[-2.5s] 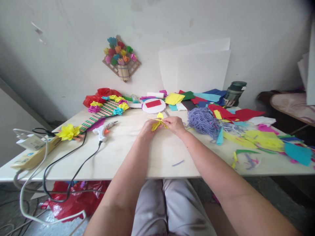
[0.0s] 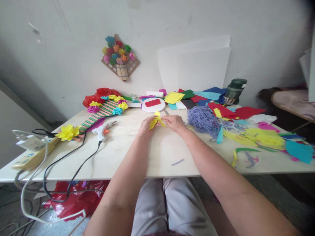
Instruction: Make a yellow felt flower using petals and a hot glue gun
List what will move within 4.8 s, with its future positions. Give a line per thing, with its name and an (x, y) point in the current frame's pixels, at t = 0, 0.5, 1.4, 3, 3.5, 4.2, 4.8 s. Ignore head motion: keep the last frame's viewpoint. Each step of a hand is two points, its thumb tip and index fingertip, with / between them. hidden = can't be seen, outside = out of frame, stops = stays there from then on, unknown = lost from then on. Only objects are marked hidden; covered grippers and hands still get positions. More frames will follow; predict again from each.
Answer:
yellow felt flower: (157, 121) (156, 120) (148, 117) (80, 122) (113, 115) (143, 117) (142, 118)
white hot glue gun: (103, 130) (103, 130) (103, 130) (106, 127) (140, 108) (162, 113) (162, 115)
thin wooden stick: (161, 119) (161, 119) (160, 121) (186, 133) stops
left hand: (155, 117)/(157, 116) (155, 116)/(155, 117) (146, 114)/(146, 114) (74, 122)/(73, 123) (109, 116)/(109, 116) (140, 116)/(141, 116) (140, 116)/(141, 116)
right hand: (164, 120)/(159, 118) (164, 120)/(162, 119) (168, 123)/(168, 124) (106, 133)/(110, 126) (141, 116)/(142, 114) (155, 120)/(158, 122) (155, 122)/(159, 125)

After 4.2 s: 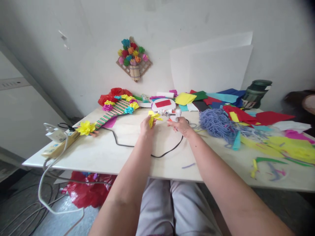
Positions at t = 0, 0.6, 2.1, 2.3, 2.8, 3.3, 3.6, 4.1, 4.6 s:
yellow felt flower: (153, 117) (153, 118) (153, 119) (153, 119) (153, 117) (146, 115) (144, 114) (148, 113) (150, 114)
white hot glue gun: (174, 114) (173, 116) (170, 118) (170, 118) (173, 116) (171, 115) (163, 117) (157, 123) (164, 125)
left hand: (151, 116)/(152, 116) (151, 116)/(152, 116) (151, 116)/(152, 116) (152, 116)/(152, 116) (150, 115)/(151, 116) (142, 114)/(143, 115) (141, 112)/(141, 114) (146, 112)/(146, 114) (148, 112)/(147, 115)
right hand: (166, 121)/(169, 123) (166, 123)/(169, 126) (166, 124)/(168, 125) (166, 124)/(168, 125) (167, 122)/(170, 123) (170, 121)/(171, 117) (168, 125)/(166, 117) (162, 127)/(159, 121) (202, 105)/(193, 102)

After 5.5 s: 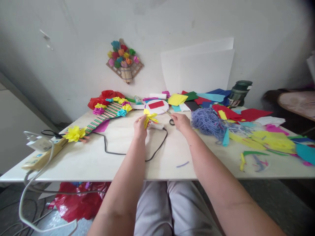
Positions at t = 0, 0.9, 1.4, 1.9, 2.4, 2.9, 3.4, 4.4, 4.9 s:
thin wooden stick: (169, 114) (164, 118) stops
right hand: (172, 117)/(171, 116) (166, 118)/(166, 119) (166, 118)/(165, 120) stops

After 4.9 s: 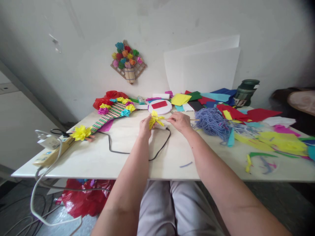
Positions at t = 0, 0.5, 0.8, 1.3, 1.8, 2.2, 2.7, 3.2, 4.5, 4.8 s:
yellow felt flower: (156, 119) (155, 119) (154, 118) (152, 118) (159, 117) (161, 117) (163, 122) (163, 128) (159, 122) (160, 122)
thin wooden stick: (166, 119) (166, 119) (167, 119) (172, 113) (170, 115) (172, 114) (170, 110) (166, 113) (166, 114) (168, 113)
left hand: (152, 114)/(154, 117) (152, 114)/(153, 116) (150, 114)/(152, 116) (146, 113)/(150, 116) (151, 112)/(158, 113) (152, 112)/(160, 114) (156, 115)/(154, 115) (161, 119)/(162, 119) (155, 118)/(156, 116) (156, 118)/(157, 117)

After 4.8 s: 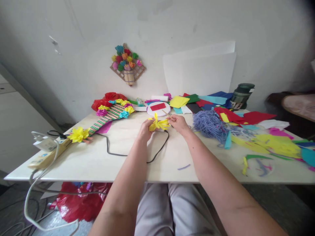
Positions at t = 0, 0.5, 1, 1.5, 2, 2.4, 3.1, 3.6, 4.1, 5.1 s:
yellow felt flower: (158, 124) (160, 123) (162, 124) (162, 126) (161, 126) (162, 122) (160, 122) (159, 122) (159, 125) (162, 131)
thin wooden stick: (167, 115) (167, 114) (167, 112) (166, 114) (165, 114) (171, 112) (167, 113) (168, 113) (166, 106) (161, 118)
left hand: (155, 120)/(156, 119) (159, 121)/(154, 116) (157, 119)/(155, 110) (161, 124)/(158, 115) (157, 121)/(156, 115) (155, 122)/(158, 118) (157, 123)/(157, 122) (156, 123)/(156, 122) (154, 122)/(154, 123) (160, 126)/(160, 127)
right hand: (168, 121)/(165, 119) (169, 120)/(166, 117) (171, 119)/(167, 116) (169, 120)/(165, 117) (168, 120)/(164, 116) (172, 117)/(169, 115) (170, 119)/(168, 118) (170, 118)/(168, 118) (166, 112)/(165, 112) (164, 124)/(163, 124)

